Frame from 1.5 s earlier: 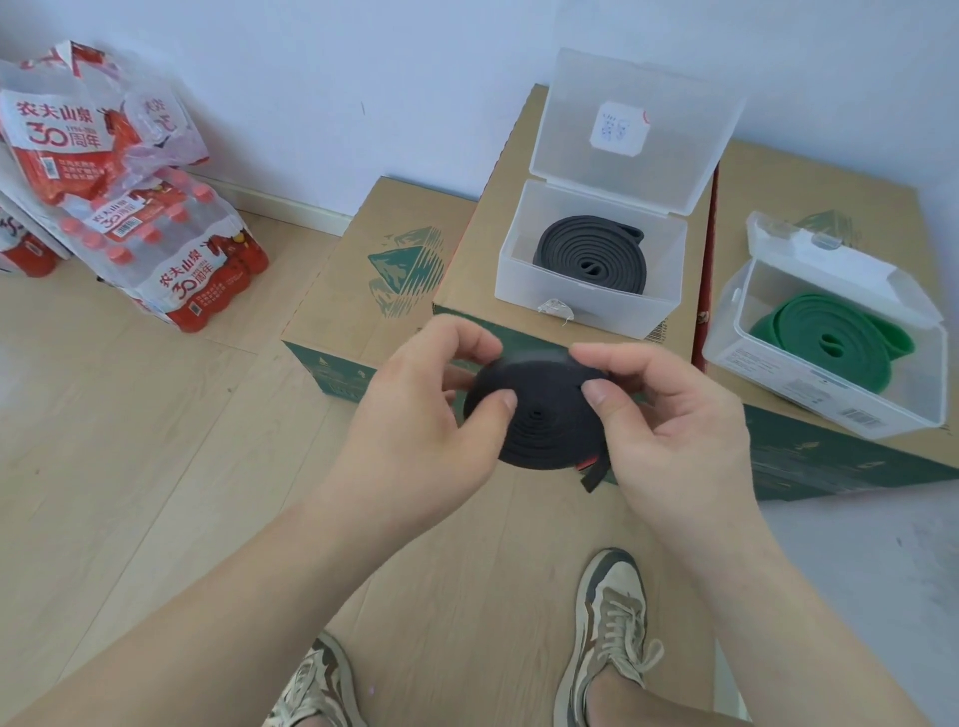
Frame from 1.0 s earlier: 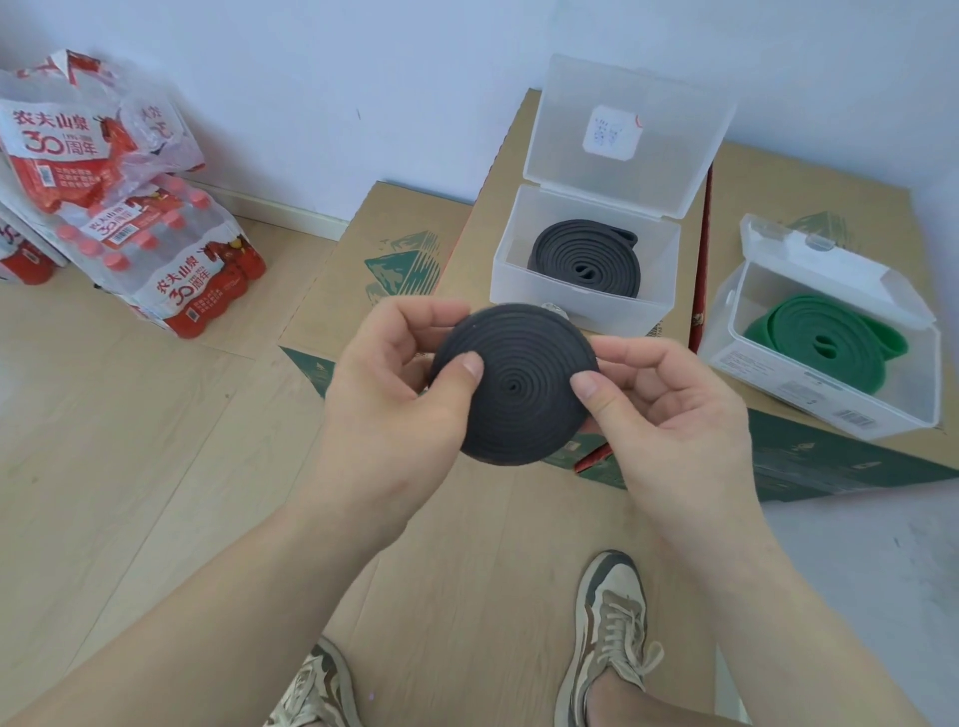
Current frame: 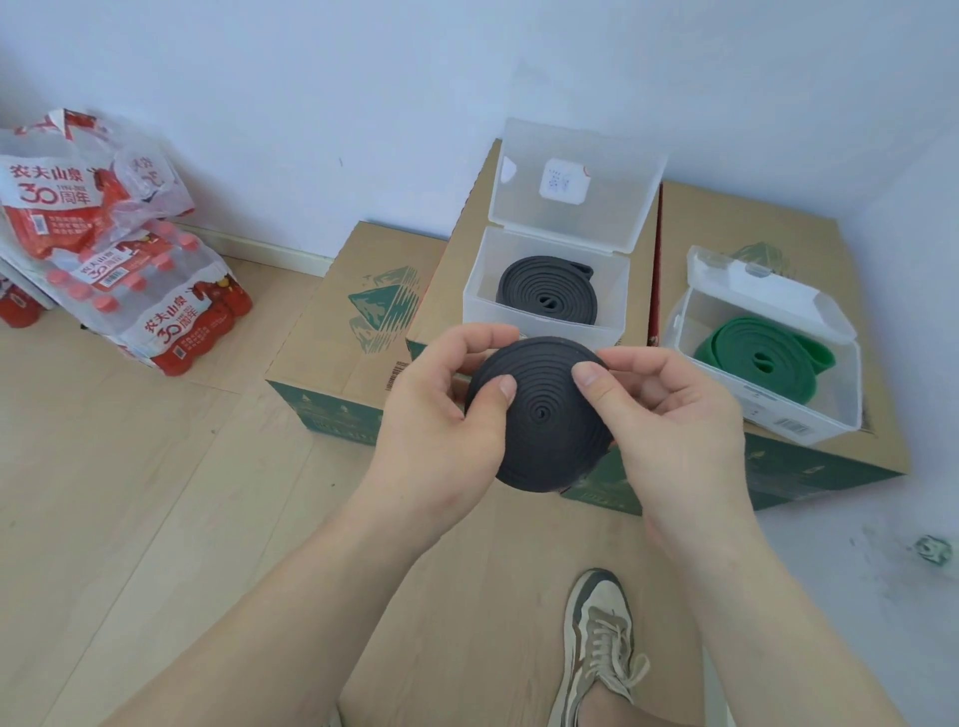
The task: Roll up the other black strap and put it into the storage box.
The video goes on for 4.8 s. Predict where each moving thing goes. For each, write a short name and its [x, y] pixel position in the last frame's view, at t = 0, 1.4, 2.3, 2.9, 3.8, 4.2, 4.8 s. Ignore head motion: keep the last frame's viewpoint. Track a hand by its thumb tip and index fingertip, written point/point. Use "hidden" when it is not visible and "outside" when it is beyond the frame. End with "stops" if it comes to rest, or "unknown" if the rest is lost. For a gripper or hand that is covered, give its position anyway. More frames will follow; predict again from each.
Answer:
rolled black strap: [542, 412] [557, 307] [554, 319] [549, 326] [539, 326] [559, 319] [563, 324]
clear plastic storage box for black straps: [548, 291] [548, 291] [551, 313] [551, 317] [545, 322] [547, 320] [555, 324]
left hand: [505, 378]/[524, 339] [521, 358]/[515, 294] [531, 381]/[542, 269] [531, 386]/[548, 275] [528, 369]/[545, 303] [529, 361]/[554, 304] [528, 360]/[573, 282]
right hand: [587, 370]/[597, 361] [599, 282]/[606, 267] [583, 286]/[586, 280] [584, 282]/[572, 283] [577, 311]/[577, 316] [580, 321]/[572, 284] [540, 390]/[568, 272]

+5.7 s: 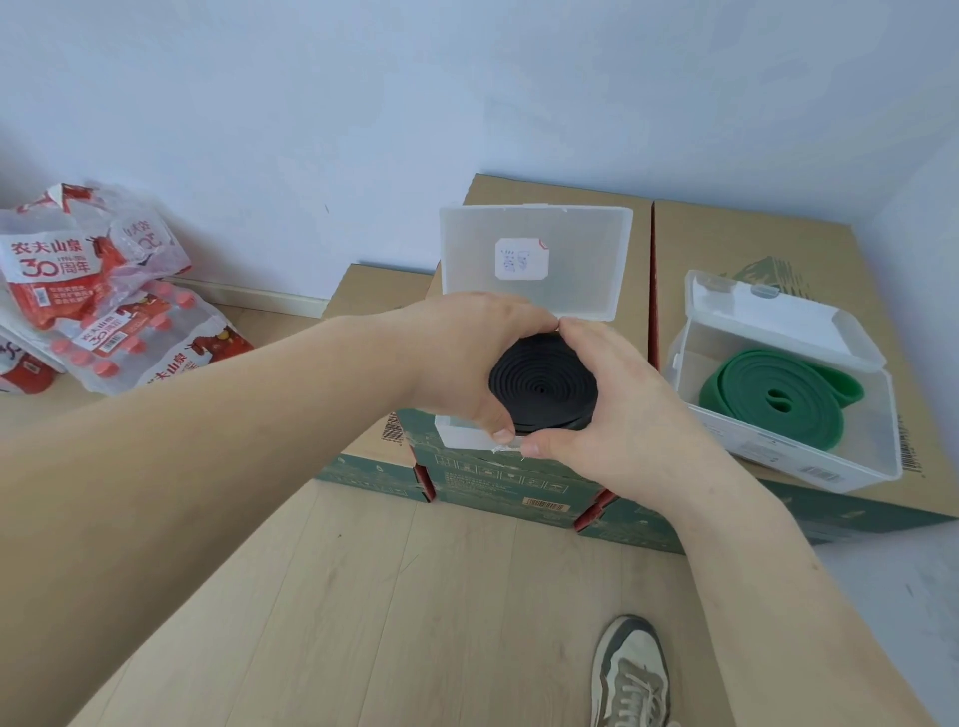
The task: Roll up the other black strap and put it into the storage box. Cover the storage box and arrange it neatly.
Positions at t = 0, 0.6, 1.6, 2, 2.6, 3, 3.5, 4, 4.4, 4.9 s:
rolled black strap: [542, 382] [542, 381] [550, 355] stops
clear plastic storage box for black straps: [530, 385] [529, 384] [542, 362] [542, 362] [544, 368] [544, 375] [549, 376] [564, 382] [562, 367] [565, 371]
left hand: [507, 436]/[558, 338] [511, 421]/[552, 330] [509, 393]/[486, 247] [504, 298]/[440, 188] [480, 406]/[441, 378] [495, 417]/[496, 355] [506, 408]/[500, 376] [524, 351]/[520, 328] [528, 334]/[534, 318] [520, 330]/[543, 314]
right hand: [524, 446]/[541, 333] [550, 405]/[566, 314] [558, 376]/[573, 299] [579, 363]/[641, 267] [558, 442]/[573, 386] [555, 414]/[578, 372] [565, 419]/[579, 387] [594, 352]/[620, 316] [597, 329]/[620, 313] [594, 333]/[623, 323]

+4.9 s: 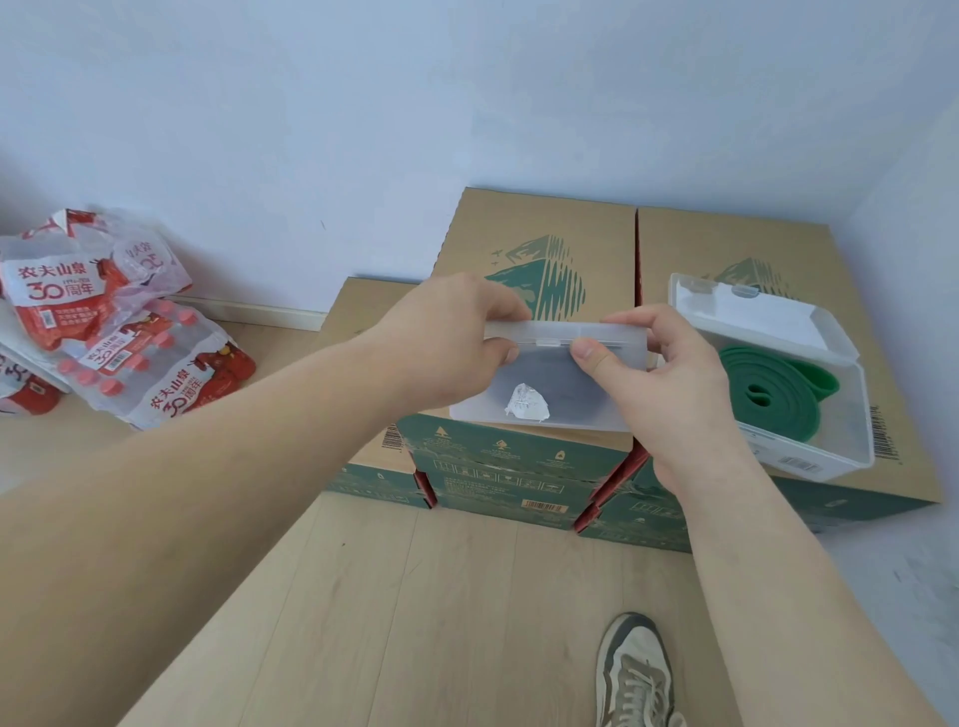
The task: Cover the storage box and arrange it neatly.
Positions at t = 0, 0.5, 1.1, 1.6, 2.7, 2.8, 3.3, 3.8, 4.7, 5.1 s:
clear plastic storage box for black straps: [551, 373] [545, 373] [570, 387] [575, 393] [578, 322] [578, 322] [578, 322] [535, 325] [530, 320] [527, 315]
left hand: [507, 336]/[529, 320] [500, 351]/[488, 309] [570, 392]/[579, 327] [573, 396]/[610, 329] [689, 321]/[703, 294] [693, 295]/[704, 282] [575, 366]/[539, 322] [491, 350]/[493, 331] [498, 345]/[503, 280] [497, 329]/[489, 292]
right hand: [577, 337]/[603, 327] [579, 335]/[609, 329] [640, 370]/[636, 339] [627, 371]/[628, 353] [846, 389]/[861, 361] [844, 387]/[862, 358] [624, 376]/[630, 305] [562, 365]/[573, 330] [536, 350]/[582, 277] [543, 345]/[568, 302]

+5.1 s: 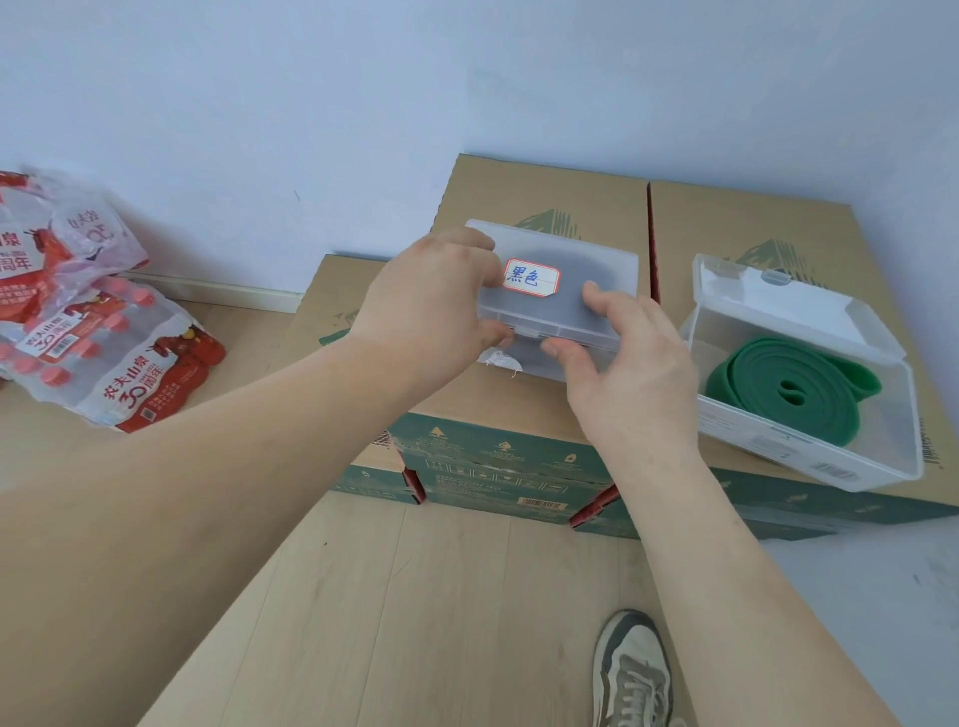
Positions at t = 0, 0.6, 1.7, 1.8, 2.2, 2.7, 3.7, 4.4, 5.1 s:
clear plastic storage box for black straps: [545, 301] [541, 299] [540, 302] [541, 302] [542, 301] [532, 300] [484, 293] stops
white-lidded plastic box with green band: [800, 393] [800, 393] [800, 393] [800, 393] [800, 393] [800, 393] [800, 393] [827, 389] [787, 380]
left hand: [505, 317]/[495, 273] [488, 333]/[475, 288] [434, 314]/[444, 305] [434, 314]/[444, 302] [504, 314]/[463, 305] [522, 342]/[506, 324] [695, 308]/[651, 281] [767, 423]/[776, 267] [762, 428]/[761, 410]
right hand: [558, 336]/[588, 286] [581, 350]/[585, 297] [566, 346]/[564, 306] [582, 349]/[568, 303] [625, 360]/[608, 335] [609, 366]/[593, 339] [757, 334]/[758, 305] [956, 334]/outside [813, 456]/[832, 397]

